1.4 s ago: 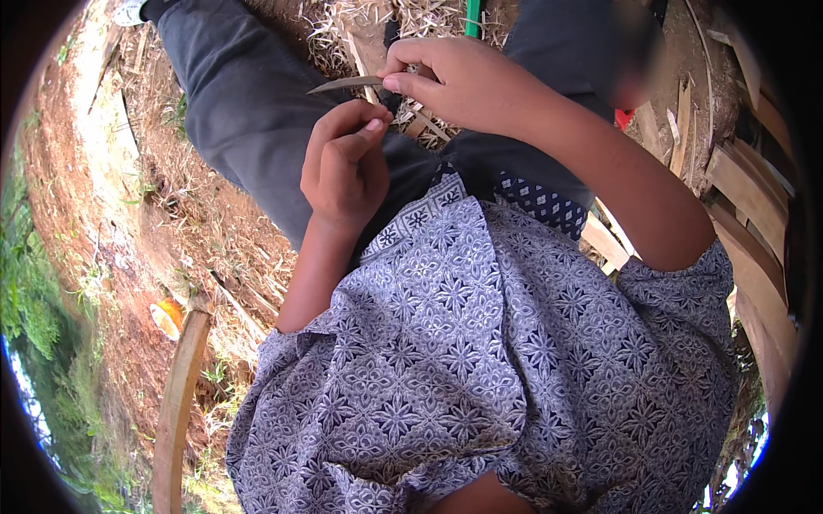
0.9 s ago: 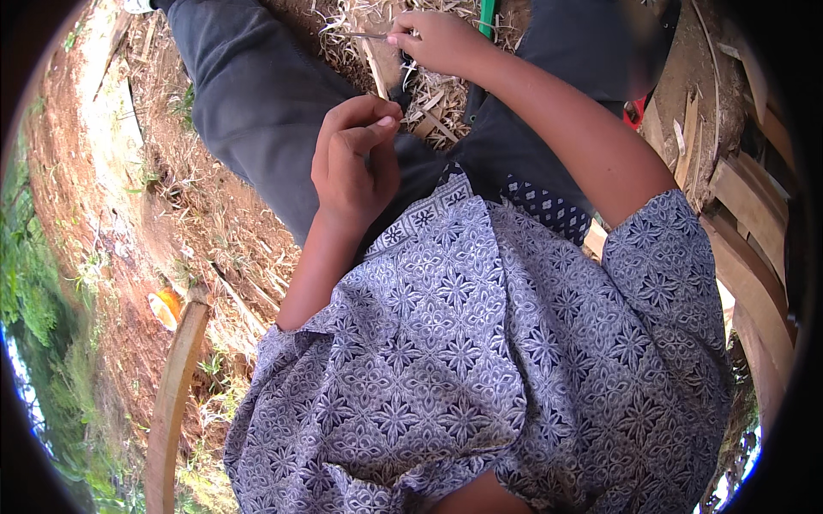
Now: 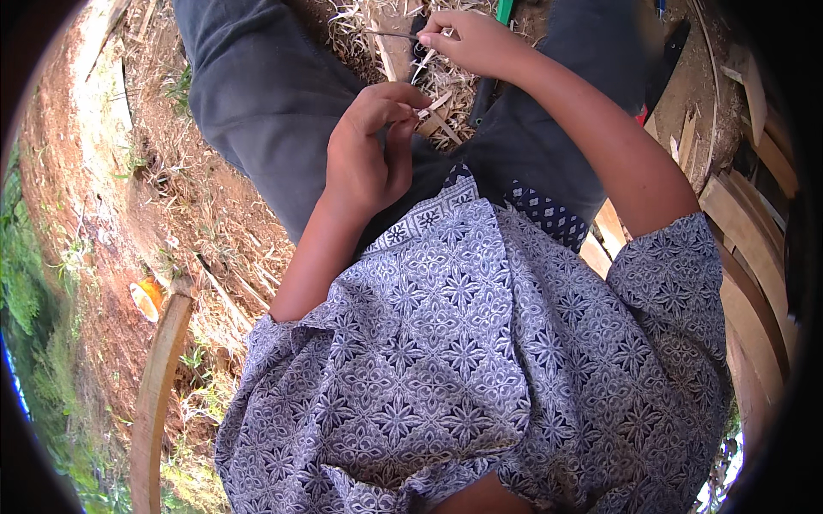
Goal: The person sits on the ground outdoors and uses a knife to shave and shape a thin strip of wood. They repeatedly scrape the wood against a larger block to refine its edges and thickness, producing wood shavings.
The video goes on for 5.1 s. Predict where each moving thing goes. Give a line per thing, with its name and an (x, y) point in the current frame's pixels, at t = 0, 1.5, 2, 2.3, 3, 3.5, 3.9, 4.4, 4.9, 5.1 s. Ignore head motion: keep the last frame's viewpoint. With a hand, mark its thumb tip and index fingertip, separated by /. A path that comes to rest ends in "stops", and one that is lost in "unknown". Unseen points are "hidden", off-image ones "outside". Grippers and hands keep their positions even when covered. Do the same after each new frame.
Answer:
small carving knife: (409, 36) (424, 23) (399, 47) (395, 35) (382, 57) (414, 31) (388, 88) (423, 42) (406, 99) (410, 76)
thin wood strip: (422, 114) (398, 78) (393, 77) (395, 83) (364, 76) (383, 77) (377, 81) (399, 98) (393, 95) (404, 98)
left hand: (406, 113)/(409, 101) (419, 113)/(417, 120) (417, 105)/(410, 111) (424, 112)/(423, 108) (374, 86)/(380, 85) (390, 115)/(389, 84) (386, 112)/(382, 100) (424, 123)/(422, 118) (419, 130)/(416, 127) (428, 134)/(424, 134)
right hand: (421, 39)/(431, 40) (428, 28)/(439, 30) (406, 51)/(420, 51) (397, 36)/(413, 36) (392, 61)/(410, 59) (428, 37)/(435, 39) (407, 90)/(421, 87) (433, 46)/(443, 47) (423, 104)/(433, 101) (421, 82)/(433, 78)

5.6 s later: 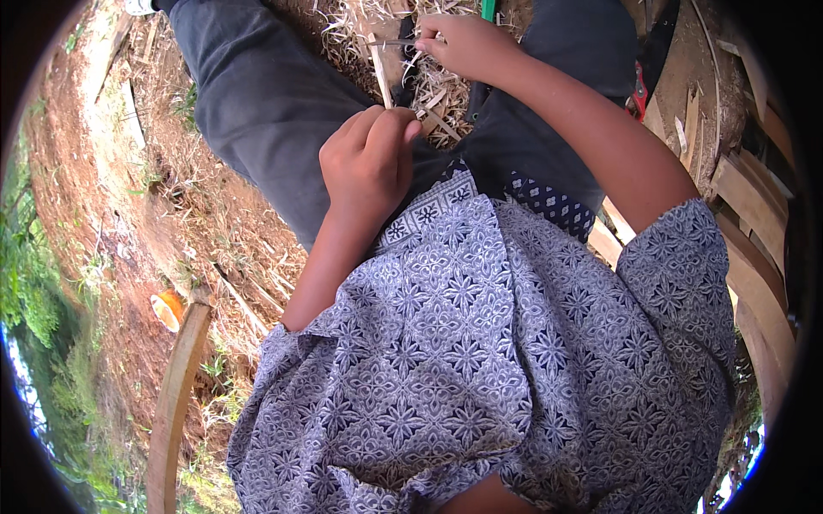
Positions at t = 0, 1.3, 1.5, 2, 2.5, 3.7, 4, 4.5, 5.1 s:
small carving knife: (409, 42) (396, 65) (403, 43) (400, 60) (413, 36) (372, 7) outside outside outside
thin wood strip: (386, 93) (388, 93) (399, 92) (382, 90) (373, 94) outside outside outside outside
left hand: (409, 117)/(405, 124) (425, 119)/(408, 123) (434, 122)/(418, 125) (421, 116)/(404, 119) (389, 116)/(388, 118) outside outside outside outside
right hand: (417, 47)/(431, 45) (409, 66)/(429, 61) (410, 48)/(428, 44) (409, 54)/(433, 54) (425, 35)/(443, 38) (391, 28)/(380, 1) (368, 14)/outside (386, 2)/outside (373, 6)/outside

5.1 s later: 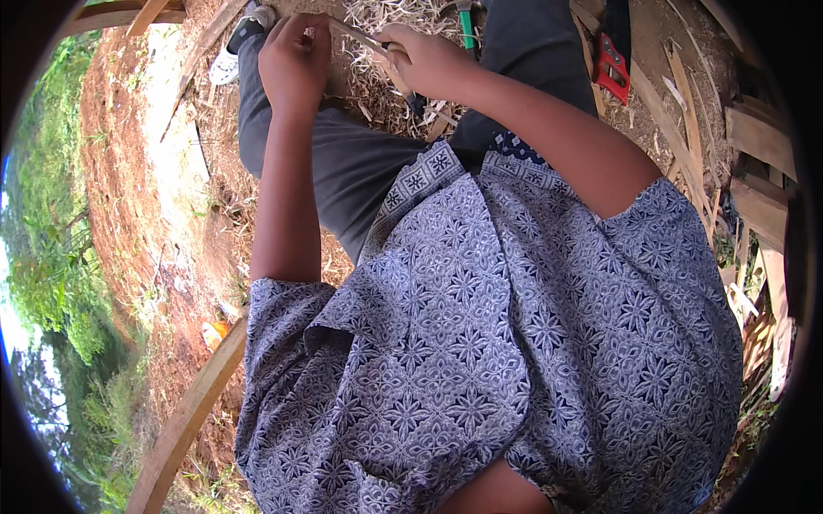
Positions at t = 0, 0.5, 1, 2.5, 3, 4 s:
small carving knife: (378, 44) (375, 40) (383, 52) (352, 36) (378, 48) (386, 63)
left hand: (324, 25)/(319, 22) (332, 21)/(328, 19) (335, 24)/(329, 22) (328, 36)/(325, 33) (343, 34)/(341, 29) (336, 38)/(333, 33)
right hand: (387, 52)/(375, 38) (392, 55)/(382, 41) (385, 63)/(381, 42) (375, 57)/(369, 37) (393, 63)/(386, 45) (401, 84)/(396, 63)

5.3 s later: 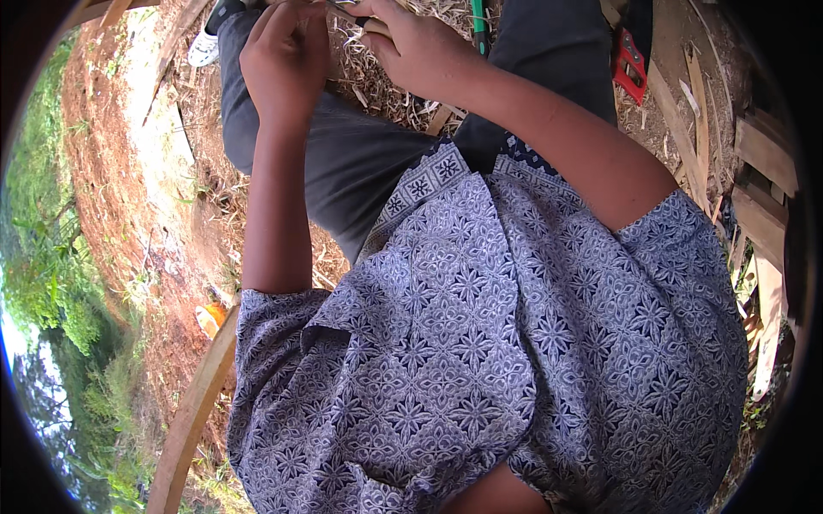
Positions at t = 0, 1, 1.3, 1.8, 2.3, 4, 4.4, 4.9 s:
small carving knife: (355, 18) (406, 44) (407, 45) (369, 36) (362, 40) (404, 55) (397, 61) (384, 60)
thin wood strip: (342, 14) (370, 18) (362, 20) (345, 24) (336, 31) (342, 37) (347, 43) (347, 45)
left hand: (323, 12)/(319, 7) (335, 7)/(336, 7) (335, 12)/(335, 7) (324, 25)/(323, 20) (318, 32)/(314, 29) (313, 37)/(314, 34) (316, 45)/(318, 41) (318, 46)/(320, 43)
right hand: (378, 44)/(370, 16) (412, 58)/(406, 35) (417, 58)/(411, 38) (394, 63)/(385, 40) (395, 68)/(386, 47) (419, 68)/(414, 58) (411, 75)/(404, 63) (405, 79)/(398, 69)

